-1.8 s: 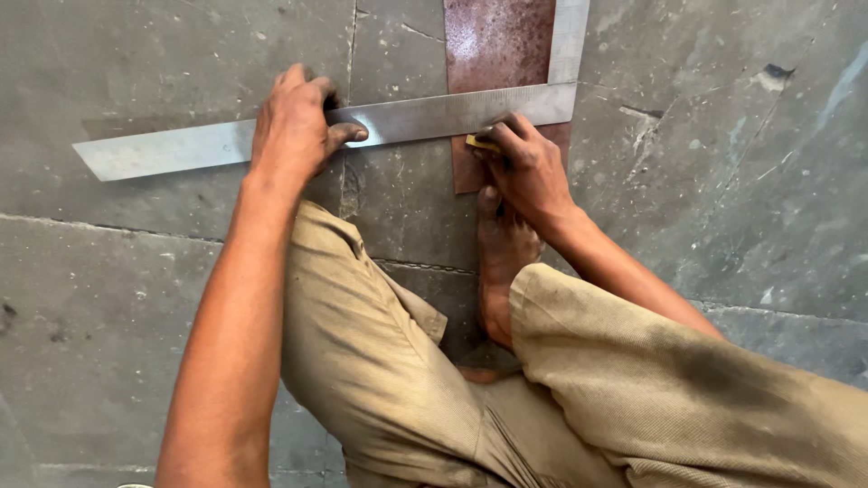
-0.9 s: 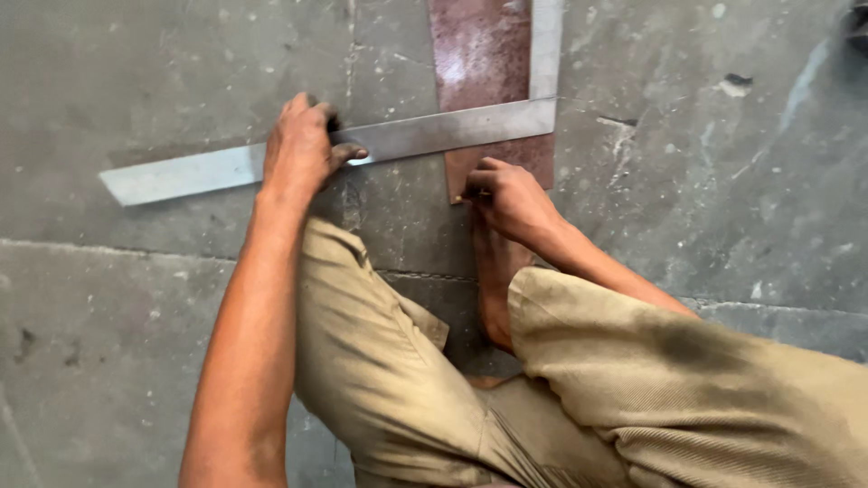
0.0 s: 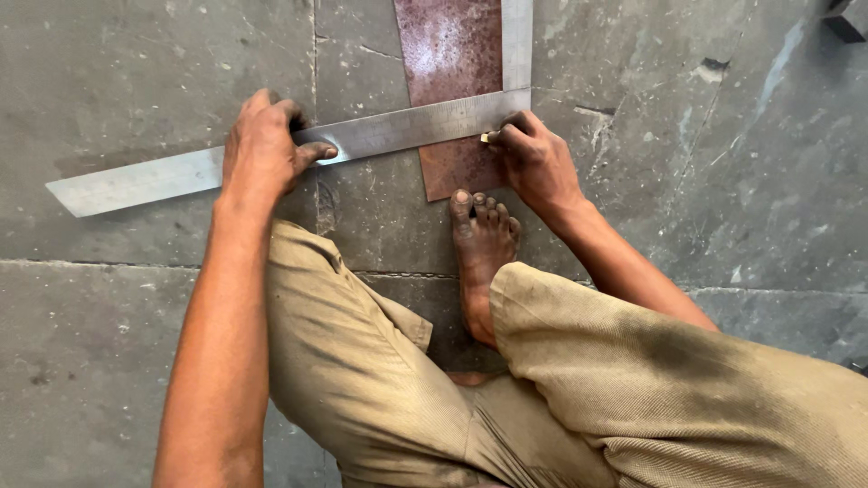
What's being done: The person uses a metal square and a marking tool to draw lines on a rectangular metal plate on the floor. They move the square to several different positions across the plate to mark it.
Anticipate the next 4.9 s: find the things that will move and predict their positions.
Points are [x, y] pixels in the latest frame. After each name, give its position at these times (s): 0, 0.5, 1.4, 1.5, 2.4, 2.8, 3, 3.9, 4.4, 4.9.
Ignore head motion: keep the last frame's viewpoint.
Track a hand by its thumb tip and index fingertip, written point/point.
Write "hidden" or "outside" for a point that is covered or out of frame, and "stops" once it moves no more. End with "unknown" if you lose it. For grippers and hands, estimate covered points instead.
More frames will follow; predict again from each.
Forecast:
yellow marking tool: [490, 137] [483, 136] [489, 144] [483, 147] [453, 145] [444, 141] [448, 156] [454, 148] [464, 171] [501, 140]
right hand: [495, 146]/[496, 138] [493, 144]/[495, 139] [488, 147]/[490, 136] [491, 157]/[482, 141] [452, 148]/[454, 136] [450, 147]/[450, 142] [456, 161]/[454, 155] [454, 153]/[457, 144] [469, 183]/[468, 172] [497, 146]/[501, 133]

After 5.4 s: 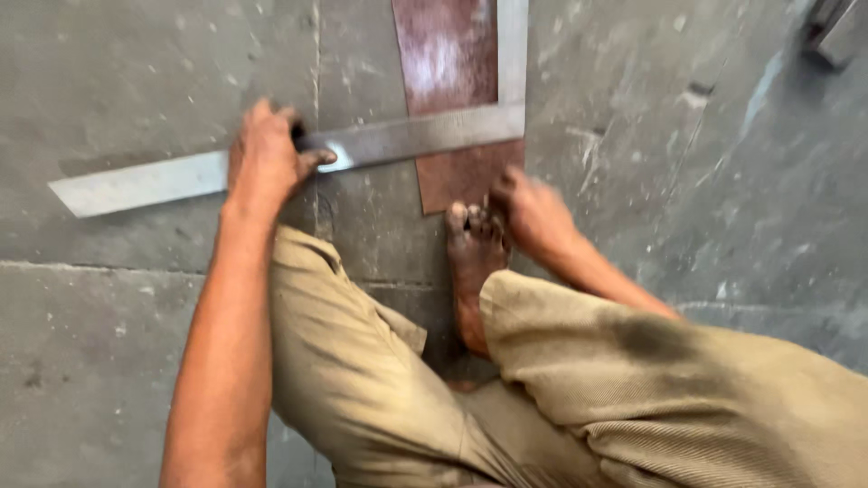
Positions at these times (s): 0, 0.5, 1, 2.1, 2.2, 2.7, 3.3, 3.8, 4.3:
steel L-shaped square: [364, 145] outside outside outside outside outside outside outside outside
yellow marking tool: [537, 78] outside outside outside [416, 11] outside hidden hidden [477, 191]
left hand: [330, 161]/[298, 130] [277, 24]/outside outside outside unknown
right hand: [495, 200]/[495, 193] outside outside outside outside outside [478, 30]/[478, 26] [520, 133]/[527, 126] [450, 202]/[480, 192]

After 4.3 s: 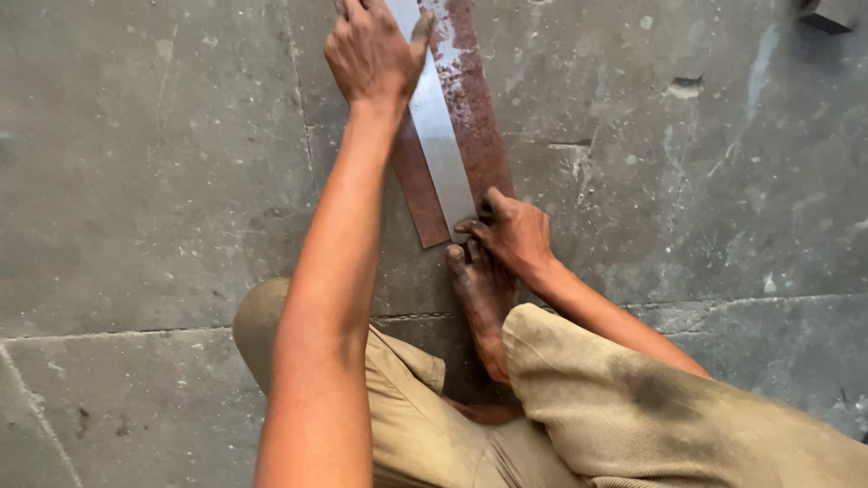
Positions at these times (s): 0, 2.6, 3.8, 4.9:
steel L-shaped square: [412, 41] [416, 27] [373, 48] [367, 33]
yellow marking tool: [486, 213] hidden [453, 203] [446, 211]
left hand: [429, 17]/[371, 5] [429, 44]/outside [398, 43]/outside [396, 61]/[354, 8]

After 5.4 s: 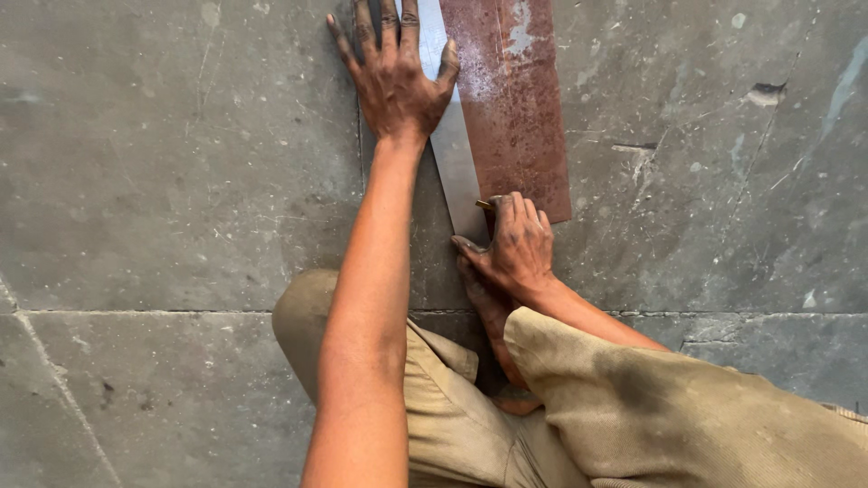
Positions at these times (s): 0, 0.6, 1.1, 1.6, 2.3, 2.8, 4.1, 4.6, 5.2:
steel L-shaped square: [430, 27] [421, 4] [435, 8] outside outside outside [451, 126] [452, 103] [458, 100]
yellow marking tool: [484, 205] hidden hidden hidden [549, 249] [519, 215] [707, 92] [684, 148] [704, 141]
rusty rectangular metal plate: [505, 68] [505, 68] [505, 68] [505, 68] [505, 68] outside [404, 147] stops
left hand: [450, 41]/outside [447, 46]/outside [444, 36]/outside [445, 17]/outside [457, 174]/[408, 157] [408, 167]/[371, 160] [379, 173]/[336, 138] [377, 132]/[336, 103] [375, 138]/[348, 89]

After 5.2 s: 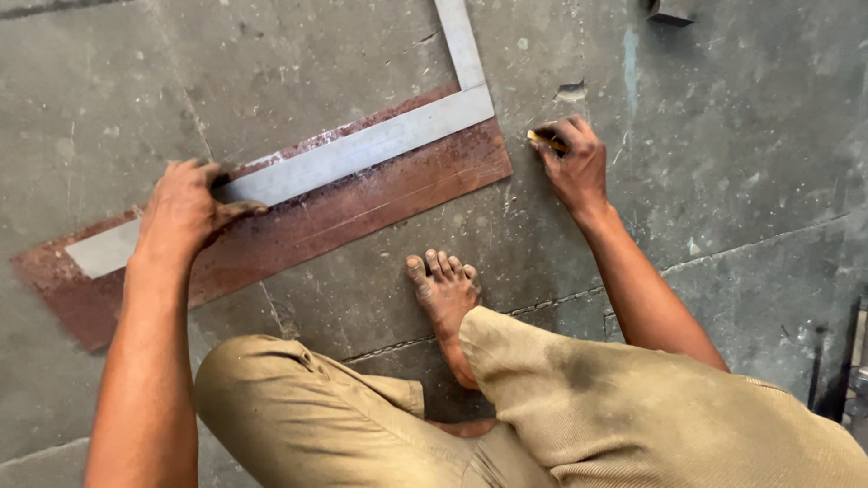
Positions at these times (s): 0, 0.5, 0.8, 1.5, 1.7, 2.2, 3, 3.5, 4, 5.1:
steel L-shaped square: [332, 160] [335, 158] [337, 159] [343, 152] [343, 149] [337, 152] [346, 147] [342, 150] [341, 153] [310, 232]
yellow marking tool: [542, 140] [466, 136] [470, 137] [435, 162] [397, 166] [367, 170] [384, 163] [394, 160] [393, 161] [520, 148]
left hand: [262, 213]/[226, 177] [265, 209]/[235, 171] [266, 209]/[236, 171] [270, 201]/[237, 161] [272, 199]/[238, 159] [275, 197]/[238, 162] [278, 194]/[241, 157] [277, 201]/[240, 162] [275, 202]/[238, 163] [246, 254]/[216, 262]
right hand: [533, 140]/[540, 128] [458, 145]/[464, 132] [462, 144]/[468, 132] [430, 172]/[435, 161] [389, 173]/[390, 159] [368, 174]/[365, 162] [401, 228]/[396, 225] [391, 167]/[391, 154] [390, 166]/[391, 156] [534, 158]/[523, 141]

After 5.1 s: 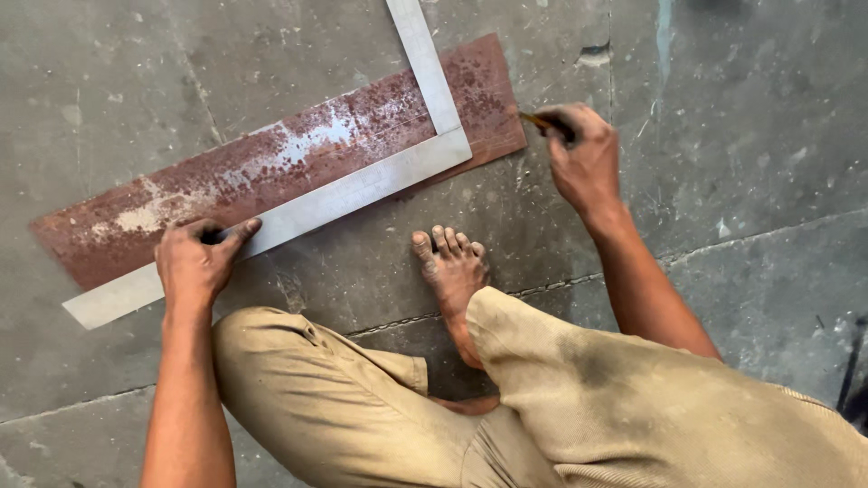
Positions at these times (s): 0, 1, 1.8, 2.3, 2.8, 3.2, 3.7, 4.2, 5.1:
steel L-shaped square: [319, 206] [313, 200] [313, 197] [235, 242] [260, 235] [256, 235] [255, 233] [228, 249] [239, 242]
yellow marking tool: [537, 119] hidden hidden [474, 129] [434, 129] [434, 134] [434, 139] [434, 145] hidden
left hand: [255, 226]/[227, 234] [255, 210]/[226, 214] [263, 207]/[232, 212] [180, 249]/[144, 253] [226, 237]/[192, 243] [224, 235]/[188, 237] [223, 230]/[192, 234] [196, 248]/[164, 255] [205, 240]/[163, 255]
right hand: [552, 130]/[541, 111] [491, 170]/[472, 131] [475, 112]/[462, 78] [481, 145]/[478, 122] [444, 149]/[437, 109] [408, 125]/[389, 85] [406, 137]/[385, 98] [441, 165]/[439, 143] [394, 175]/[380, 138]

